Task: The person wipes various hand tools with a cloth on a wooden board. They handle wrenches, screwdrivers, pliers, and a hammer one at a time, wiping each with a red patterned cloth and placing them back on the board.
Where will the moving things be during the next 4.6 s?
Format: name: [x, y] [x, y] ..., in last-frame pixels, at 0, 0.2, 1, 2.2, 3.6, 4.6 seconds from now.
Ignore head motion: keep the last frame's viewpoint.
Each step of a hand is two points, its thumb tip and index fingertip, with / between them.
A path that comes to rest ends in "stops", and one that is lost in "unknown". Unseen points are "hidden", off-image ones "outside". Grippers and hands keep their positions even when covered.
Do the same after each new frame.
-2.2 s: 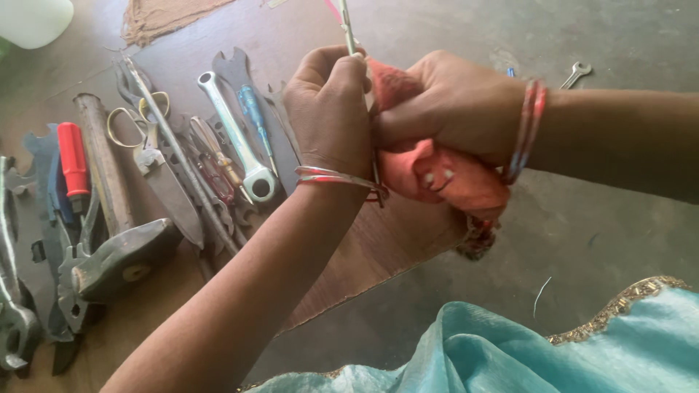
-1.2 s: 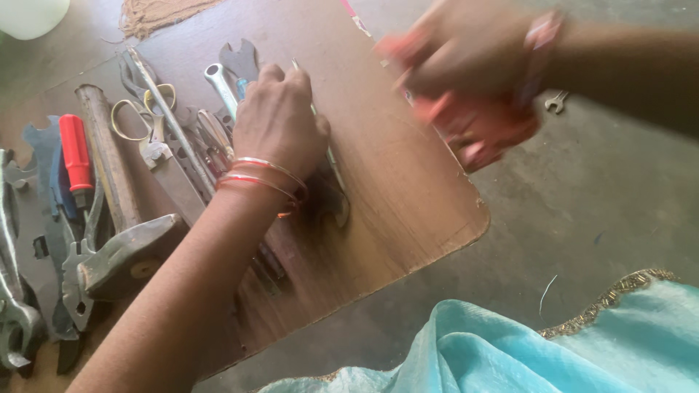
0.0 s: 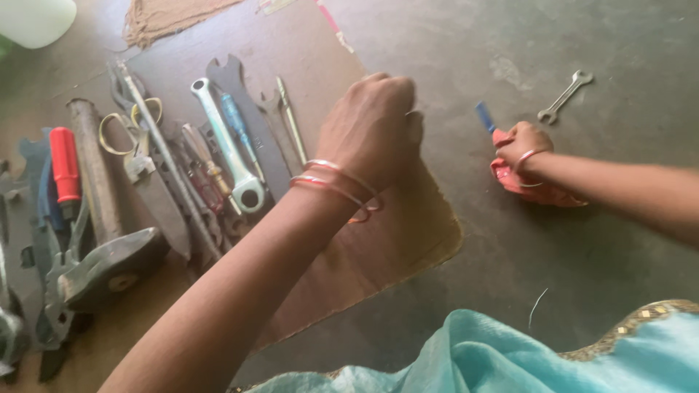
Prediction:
red patterned cloth: [524, 180] [523, 178] [567, 104] [549, 174] [568, 143] [535, 175]
blue-handled screwdriver with red shaft: [489, 123] [491, 114] [469, 117] [495, 74] [509, 108] [468, 93]
left hand: [415, 114]/[399, 113] [446, 101]/[430, 87] [477, 86]/[453, 92] [521, 78]/[525, 78] [488, 127]/[486, 130] [478, 64]/[471, 60]
right hand: [499, 149]/[504, 144] [500, 151]/[493, 146] [542, 61]/[534, 63] [526, 113]/[505, 134] [524, 81]/[514, 101] [494, 134]/[483, 121]

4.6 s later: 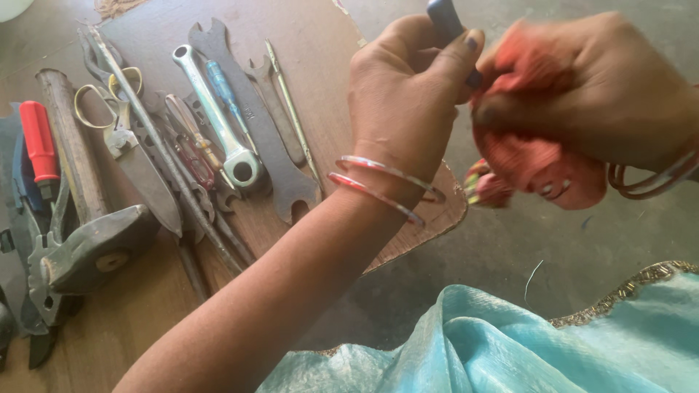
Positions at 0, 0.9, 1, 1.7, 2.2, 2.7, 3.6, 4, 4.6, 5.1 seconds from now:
red patterned cloth: [535, 147] [545, 168] [554, 169] [598, 116] [616, 85] [566, 46] [555, 90] [587, 80] [590, 103] [546, 153]
blue-handled screwdriver with red shaft: [464, 60] [306, 130] [311, 127] [321, 115] [330, 105] stops
silver open-ended wrench: hidden [568, 67] [568, 67] [568, 67] [555, 82] hidden hidden [676, 80] [644, 66] [583, 9]
left hand: [476, 27]/[468, 24] [319, 81]/[272, 74] [314, 77]/[270, 77] [348, 86]/[335, 54] [465, 132]/[459, 121] [478, 80]/[482, 87] [547, 148]/[583, 140] [554, 124]/[584, 87] [544, 121]/[537, 88] [532, 31]/[517, 36]
right hand: [491, 105]/[480, 92] [496, 131]/[508, 137] [506, 133]/[517, 141] [570, 83]/[564, 62] [554, 117]/[546, 111] [537, 148]/[537, 121] [532, 81]/[523, 94] [562, 21]/[560, 56] [535, 59]/[544, 62] [509, 118]/[492, 92]

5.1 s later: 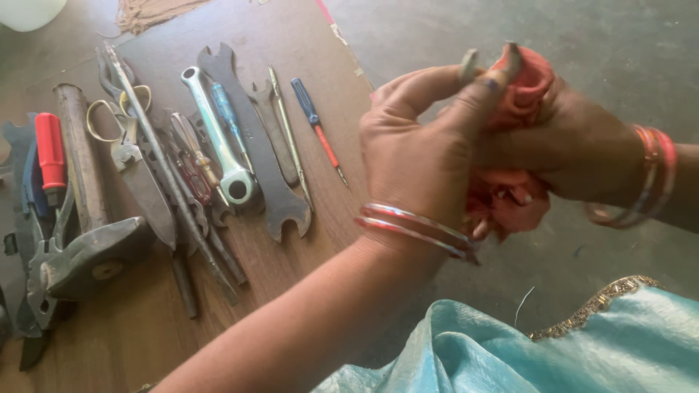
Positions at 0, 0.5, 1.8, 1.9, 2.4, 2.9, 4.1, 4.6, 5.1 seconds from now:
red patterned cloth: [513, 180] [506, 130] [495, 167] [492, 163] [487, 208] [493, 132] [481, 203] [509, 97] [518, 126]
silver open-ended wrench: [488, 76] [465, 108] [437, 98] [433, 99] [454, 158] [456, 121] [394, 97] [422, 75] [468, 98]
left hand: [491, 72]/[481, 74] [478, 38]/[476, 39] [429, 15]/[430, 28] [419, 6]/[429, 21] [422, 9]/[452, 10] [467, 157]/[479, 148] [366, 32]/[371, 31] [422, 86]/[435, 81] [462, 111]/[472, 110]
right hand: [479, 146]/[465, 121] [472, 170]/[460, 134] [462, 193]/[467, 168] [465, 193]/[471, 163] [452, 212]/[455, 216] [473, 105]/[474, 81] [450, 177]/[448, 166] [468, 127]/[489, 143] [493, 54]/[498, 66]

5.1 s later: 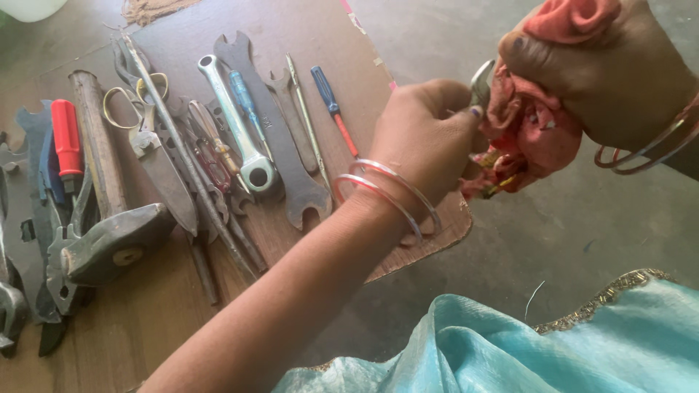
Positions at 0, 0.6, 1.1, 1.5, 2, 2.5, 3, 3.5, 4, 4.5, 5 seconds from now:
red patterned cloth: [535, 120] [503, 191] [561, 96] [562, 107] [616, 86] stops
blue-handled screwdriver with red shaft: [335, 114] [335, 114] [335, 114] [335, 114] [335, 114] [335, 114] [335, 114] [293, 107] [302, 101] stops
silver open-ended wrench: [479, 93] [442, 91] [416, 87] [411, 105] [392, 90] [352, 84] [335, 94] [286, 111] [297, 101] [301, 100] [320, 106]
left hand: [474, 106]/[483, 105] [429, 38]/[434, 44] [397, 10]/[391, 11] [402, 30]/[404, 30] [387, 20]/[380, 24] [334, 37]/[347, 41] [269, 143]/[260, 114] [268, 191]/[241, 133] [241, 214]/[200, 144] [238, 231]/[201, 162] [220, 239]/[178, 176]
right hand: [508, 48]/[512, 60] [464, 170]/[464, 153] [537, 83]/[547, 80] [551, 120]/[570, 101] [499, 89]/[495, 83] [372, 120]/[363, 97] [356, 125]/[369, 103] [304, 128]/[326, 110] [324, 118]/[335, 84] [328, 111]/[337, 92] [335, 102]/[342, 102]

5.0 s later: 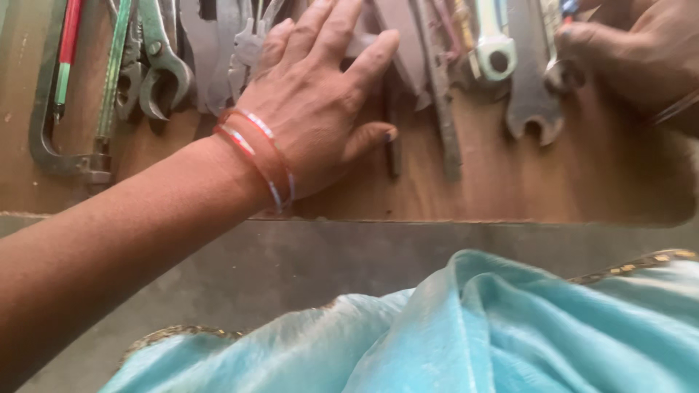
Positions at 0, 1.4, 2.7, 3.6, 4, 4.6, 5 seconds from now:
blue-handled screwdriver with red shaft: [569, 11] outside outside outside outside outside outside
silver open-ended wrench: [554, 27] [556, 6] outside outside outside outside outside
large red screwdriver: [68, 33] [68, 33] [68, 33] [68, 33] outside outside outside
left hand: [386, 130]/[389, 29] [344, 153]/[346, 20] [337, 102]/outside outside outside outside outside
right hand: [565, 32]/[563, 37] [576, 23]/[589, 7] [435, 122]/[426, 24] [545, 24]/outside outside [495, 16]/outside [515, 32]/outside

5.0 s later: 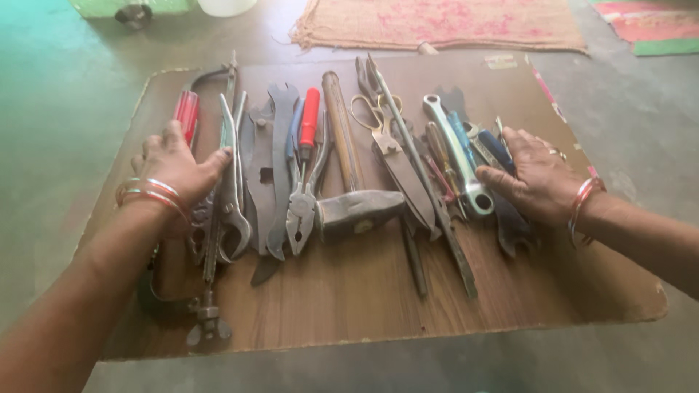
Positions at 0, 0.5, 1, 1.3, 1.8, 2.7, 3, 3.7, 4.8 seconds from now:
blue-handled screwdriver with red shaft: [498, 151] [485, 144] [476, 140] [471, 138] [477, 146] [489, 163] stops
silver open-ended wrench: [485, 151] [482, 149] hidden hidden hidden hidden [529, 195] stops
translucent light blue screwdriver: [460, 133] [460, 133] [455, 122] [460, 121] [481, 124] [500, 141] stops
hammer with wooden handle: [349, 172] [349, 172] [349, 172] [349, 172] [349, 172] [346, 150] [347, 161] [353, 164] [350, 168]
large red screwdriver: [183, 120] [187, 119] [207, 120] [212, 120] [214, 116] [205, 159] stops
long steel rod: [422, 175] [422, 175] [422, 175] [422, 175] [422, 175] [422, 175] [414, 162] [415, 156] [416, 168]
left hand: [228, 154]/[172, 126] [240, 155]/[169, 129] [280, 156]/[227, 130] [259, 156]/[222, 129] [273, 160]/[221, 125] [361, 215]/[355, 171] [360, 225]/[376, 197] [349, 237]/[378, 205] [182, 202]/[173, 189]
right hand: [482, 170]/[508, 126] [461, 173]/[496, 131] [437, 188]/[465, 128] [493, 155]/[482, 127] [482, 152]/[484, 128] [422, 218]/[414, 183] [421, 242]/[409, 191] [419, 252]/[401, 196] [567, 227]/[570, 187]

